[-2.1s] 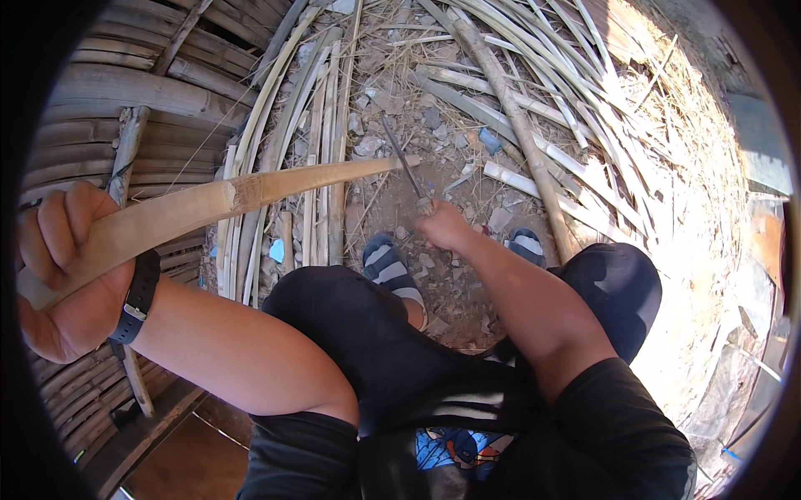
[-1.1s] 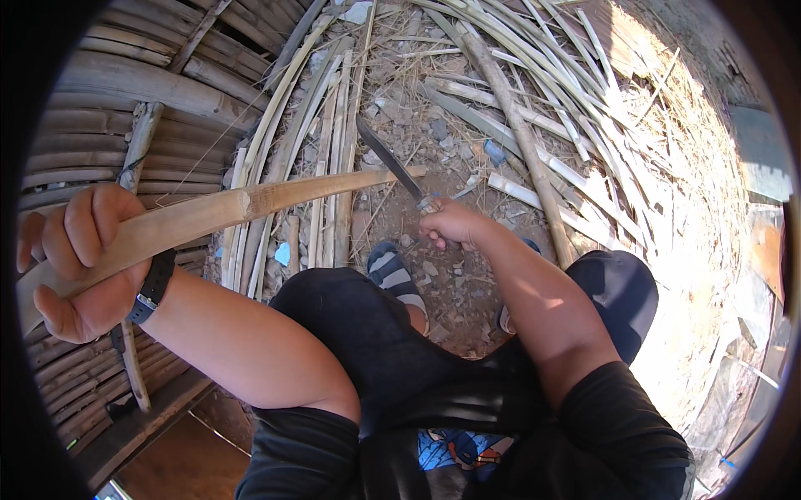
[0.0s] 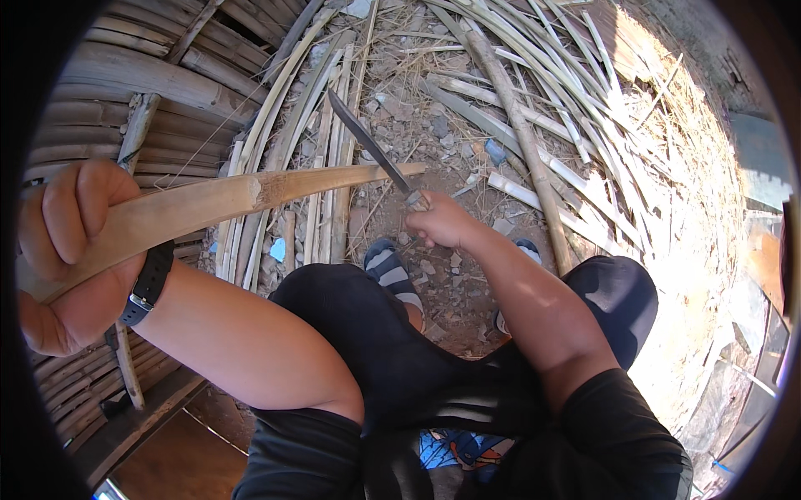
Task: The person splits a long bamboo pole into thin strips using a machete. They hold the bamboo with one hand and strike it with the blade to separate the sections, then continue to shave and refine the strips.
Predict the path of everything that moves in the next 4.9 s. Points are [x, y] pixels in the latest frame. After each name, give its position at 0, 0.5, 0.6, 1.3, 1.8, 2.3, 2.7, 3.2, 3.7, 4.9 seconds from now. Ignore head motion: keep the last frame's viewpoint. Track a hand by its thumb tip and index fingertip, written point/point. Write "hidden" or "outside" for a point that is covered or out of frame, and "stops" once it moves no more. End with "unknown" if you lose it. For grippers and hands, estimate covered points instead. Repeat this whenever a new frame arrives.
machete: [376, 152] [422, 175] [436, 189] [354, 147] [307, 154] [345, 159] [396, 167] [396, 170] [353, 160] [420, 16]
wide tan bamboo strip: [263, 190] [266, 188] [267, 189] [261, 173] [254, 174] [246, 175] [245, 177] [253, 174] [257, 177] [79, 153]
right hand: [412, 224]/[413, 213] [437, 230]/[443, 228] [439, 228]/[447, 227] [390, 222]/[393, 205] [359, 237]/[360, 206] [388, 235]/[393, 218] [408, 232]/[413, 218] [414, 235]/[423, 222] [392, 229]/[393, 209] [443, 161]/[455, 147]

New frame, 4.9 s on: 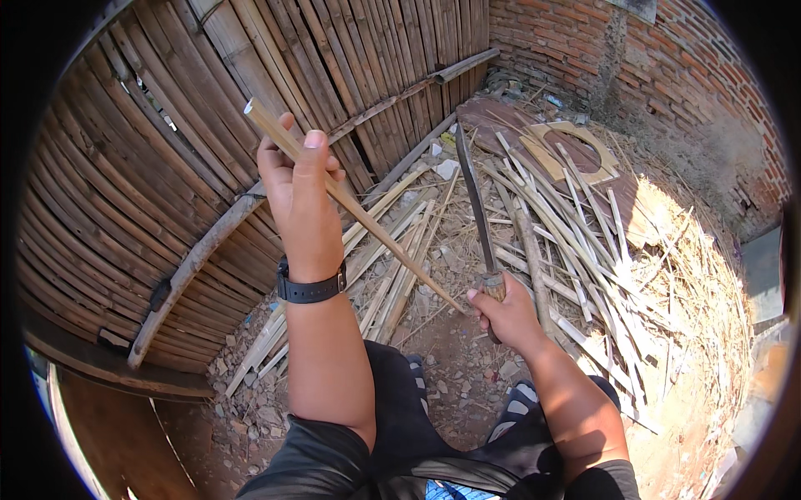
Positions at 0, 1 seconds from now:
machete: [477, 210] [415, 235]
wide tan bamboo strip: [354, 207] [417, 214]
left hand: [307, 131]/[297, 116] [359, 49]/[359, 88]
right hand: [471, 292]/[479, 287] [436, 331]/[445, 301]

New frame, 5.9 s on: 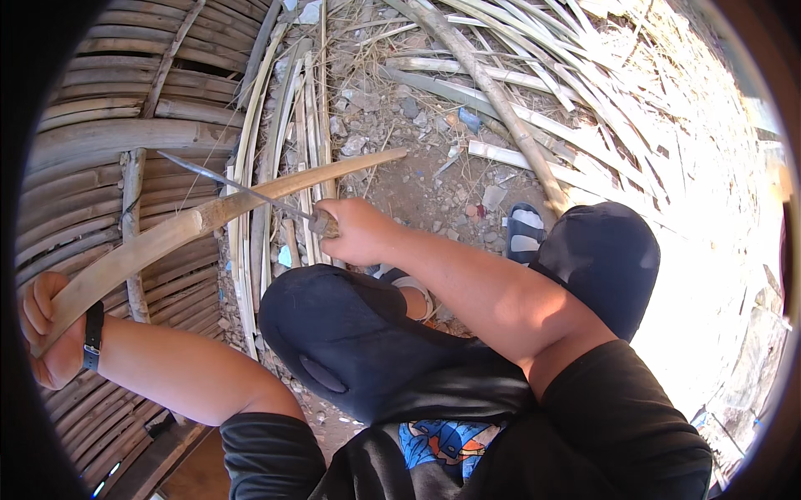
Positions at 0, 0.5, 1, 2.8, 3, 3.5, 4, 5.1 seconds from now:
machete: [250, 192] [291, 177] [310, 172] [673, 55] [654, 49] [629, 35] [606, 29] [600, 39]
wide tan bamboo strip: hidden [212, 224] hidden [315, 231] [323, 233] [324, 243] [324, 243] hidden
short round brown bamboo pole: hidden [334, 233] [334, 233] [334, 233] [334, 233] [319, 282] [334, 283] [365, 302]
right hand: [334, 241]/[334, 220] [352, 228]/[355, 211] [361, 232]/[366, 212] [650, 63]/[657, 79] [636, 47]/[649, 65] [610, 43]/[620, 57] [593, 40]/[606, 51] [588, 53]/[592, 59]

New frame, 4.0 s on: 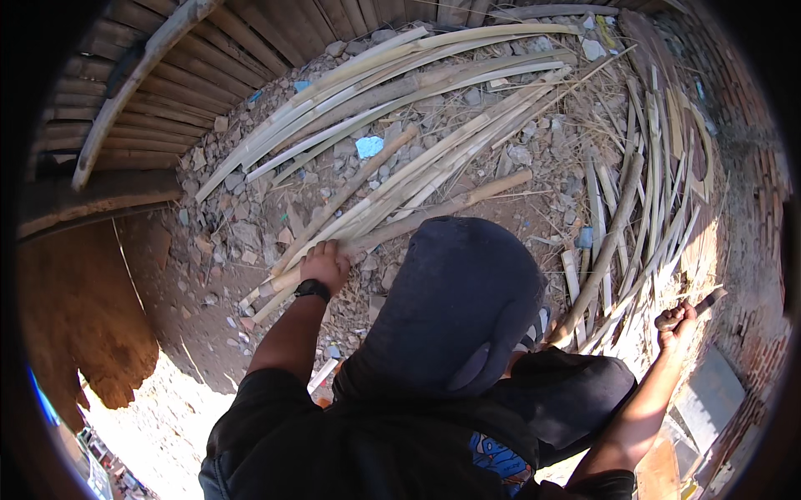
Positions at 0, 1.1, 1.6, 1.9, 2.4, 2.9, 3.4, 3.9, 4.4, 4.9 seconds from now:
machete: [696, 307] [688, 305] [688, 304] [689, 301] [684, 296] [685, 298] [686, 305] [689, 296] [687, 292] [672, 164]
short round brown bamboo pole: [407, 225] [376, 251] [376, 251] [392, 223] [237, 283] [225, 241] stops
long narrow pale bamboo strip: [386, 110] [386, 110] [386, 110] [386, 110] [386, 110] [386, 110] [386, 110] [412, 93] [422, 87] [660, 107]
left hand: [343, 259]/[334, 243] [329, 227]/[311, 213] [361, 270]/[352, 248] [340, 265]/[332, 242] [252, 301]/[247, 304] [293, 278]/[274, 263] [319, 156]/[303, 139] [320, 157]/[305, 142] [310, 159]/[300, 161] [599, 120]/[553, 79]
right hand: [685, 301]/[684, 313] [676, 301]/[675, 306] [677, 299]/[676, 305] [676, 301]/[675, 305] [674, 295]/[670, 297] [671, 298]/[669, 301] [670, 305]/[668, 312] [672, 300]/[669, 309] [665, 296]/[665, 304] [658, 256]/[668, 242]

